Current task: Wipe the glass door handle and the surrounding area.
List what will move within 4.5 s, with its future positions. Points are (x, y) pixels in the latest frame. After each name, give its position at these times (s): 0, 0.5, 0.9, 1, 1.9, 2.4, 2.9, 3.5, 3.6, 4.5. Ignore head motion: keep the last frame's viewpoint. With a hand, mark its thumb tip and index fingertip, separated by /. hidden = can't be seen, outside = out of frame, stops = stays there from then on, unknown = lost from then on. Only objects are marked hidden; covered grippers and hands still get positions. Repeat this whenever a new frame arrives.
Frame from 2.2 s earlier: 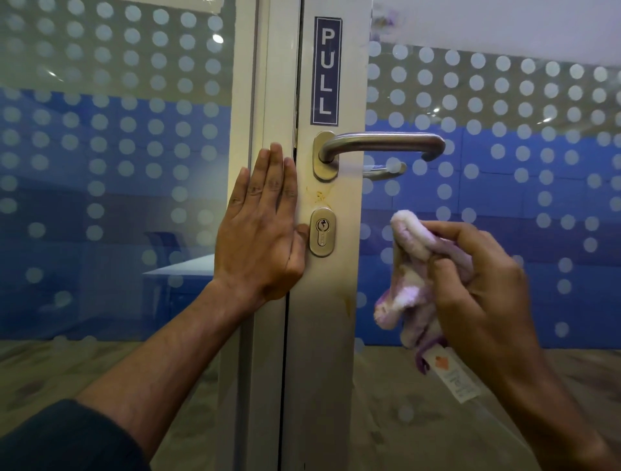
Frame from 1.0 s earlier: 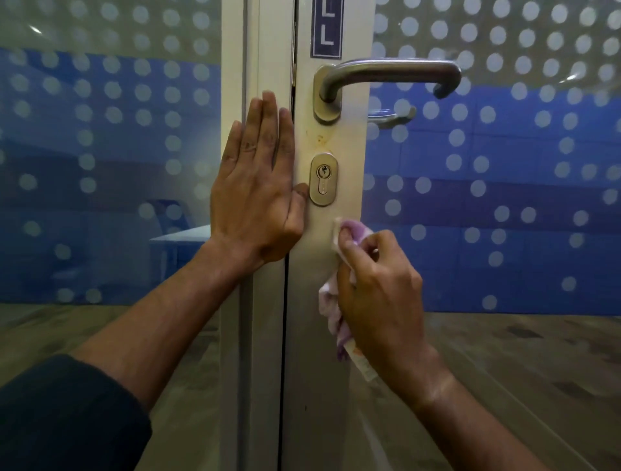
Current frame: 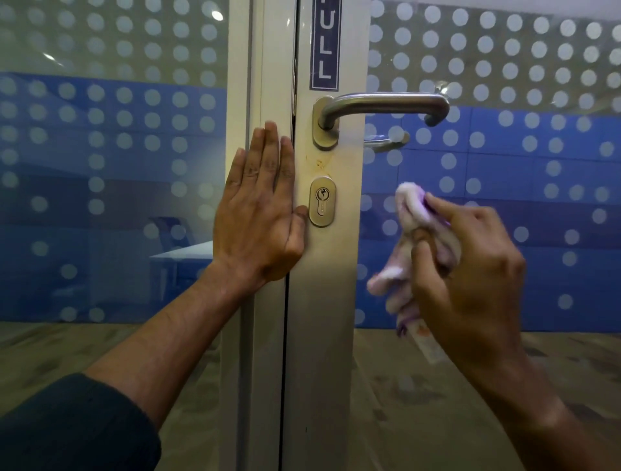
white and purple towel: (412, 257) (373, 157) (393, 152) (425, 160) (389, 175) (382, 157) (333, 151) (381, 152) (386, 152) (386, 149)
left hand: (303, 203)/(281, 131) (303, 206)/(281, 132) (299, 214)/(281, 133) (300, 215)/(281, 132) (299, 215)/(280, 132) (298, 214)/(279, 132) (300, 217)/(280, 136) stops
right hand: (421, 236)/(428, 198) (315, 166)/(309, 152) (332, 183)/(318, 164) (351, 181)/(331, 165) (356, 181)/(387, 123) (380, 157)/(389, 123) (332, 172)/(333, 134) (357, 191)/(338, 156) (362, 192)/(344, 155) (354, 142)/(350, 108)

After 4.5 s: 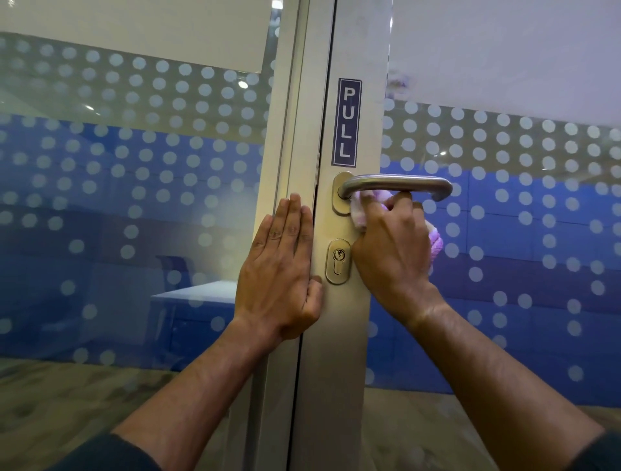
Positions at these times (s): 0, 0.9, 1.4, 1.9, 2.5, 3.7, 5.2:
white and purple towel: (398, 218) (389, 255) (418, 301) (438, 279) (427, 303) (362, 316) (378, 317)
right hand: (369, 211)/(366, 182) (399, 283)/(387, 240) (368, 327)/(358, 298) (450, 262)/(444, 238) (452, 291)/(423, 275) (360, 346)/(363, 309) (366, 340)/(366, 305)

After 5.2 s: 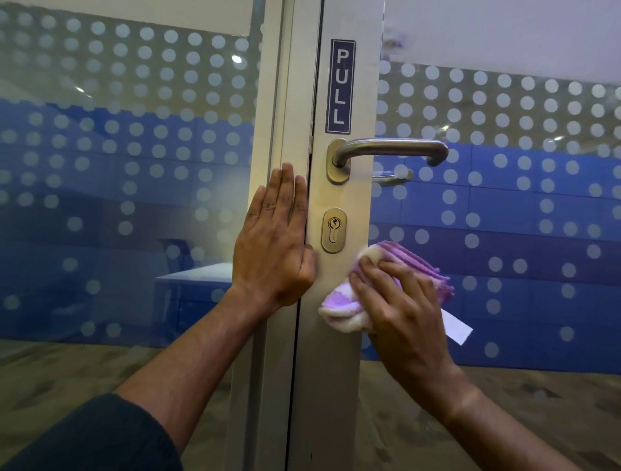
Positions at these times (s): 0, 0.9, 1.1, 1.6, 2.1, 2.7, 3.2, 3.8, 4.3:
white and purple towel: (374, 284) (446, 250) (421, 248) (335, 212) (334, 202) (423, 193) (394, 196) (427, 197) (400, 198)
left hand: (306, 244)/(297, 173) (308, 244)/(297, 172) (307, 244)/(298, 173) (312, 231)/(296, 174) (316, 231)/(296, 174) (306, 246)/(297, 172) stops
right hand: (362, 306)/(362, 272) (449, 255)/(445, 246) (422, 255)/(423, 241) (328, 221)/(333, 200) (309, 220)/(317, 198) (430, 192)/(423, 184) (403, 200)/(396, 182) (425, 197)/(423, 206) (401, 206)/(403, 190)

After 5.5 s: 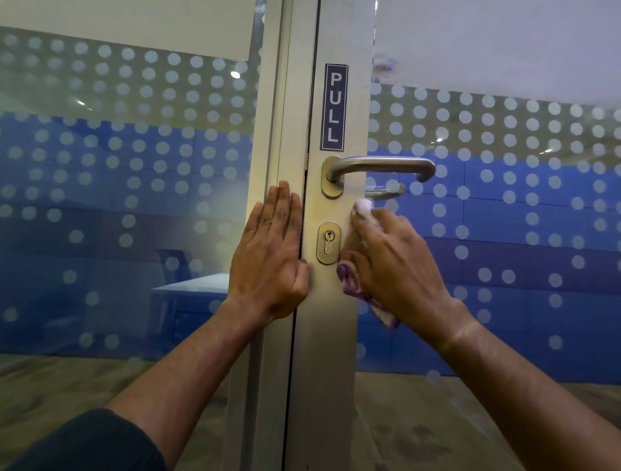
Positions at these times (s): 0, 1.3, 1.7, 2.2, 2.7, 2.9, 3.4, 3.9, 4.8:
white and purple towel: (357, 267) (353, 254) (391, 284) (350, 273) (402, 318) (355, 259) (355, 256) (366, 253) (381, 217)
right hand: (345, 256)/(357, 212) (358, 292)/(345, 251) (391, 274)/(379, 234) (357, 314)/(341, 277) (347, 322)/(335, 291) (364, 301)/(360, 265) (362, 291)/(357, 255) (379, 273)/(363, 234) (305, 210)/(308, 200)

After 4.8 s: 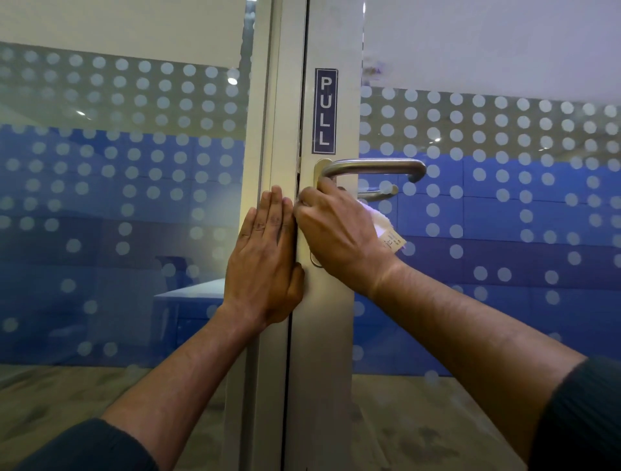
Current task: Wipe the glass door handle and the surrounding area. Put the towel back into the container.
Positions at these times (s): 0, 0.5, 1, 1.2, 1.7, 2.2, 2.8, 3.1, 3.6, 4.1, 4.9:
white and purple towel: (374, 218) (355, 210) (362, 222) (354, 220) (306, 112) outside outside hidden hidden hidden hidden
left hand: (299, 254)/(286, 196) (298, 264)/(285, 194) (302, 264)/(282, 195) (305, 260)/(278, 190) (282, 141)/(246, 87) outside outside unknown
right hand: (298, 213)/(301, 204) (366, 229)/(351, 203) (355, 220)/(368, 181) (344, 212)/(368, 171) (291, 119)/(320, 82) outside outside unknown

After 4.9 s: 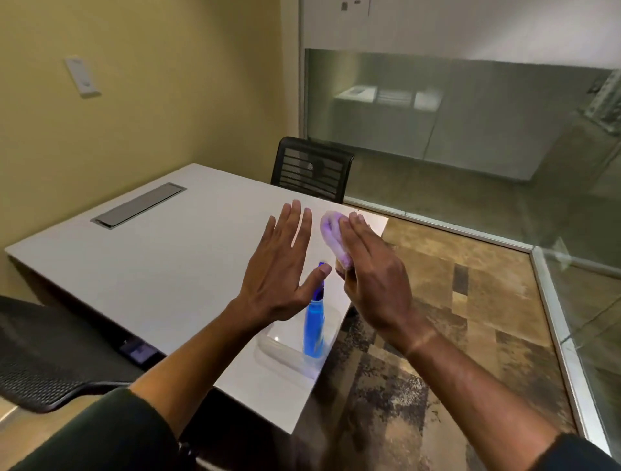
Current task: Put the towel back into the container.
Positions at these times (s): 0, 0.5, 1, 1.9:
white and purple towel: (336, 238) (234, 236) (247, 279) (272, 311)
left hand: (331, 263)/(312, 209) (241, 264)/(244, 221) (240, 294)/(247, 256) (251, 306)/(254, 269)
right hand: (340, 268)/(346, 221) (243, 258)/(234, 216) (246, 286)/(252, 280) (264, 323)/(276, 305)

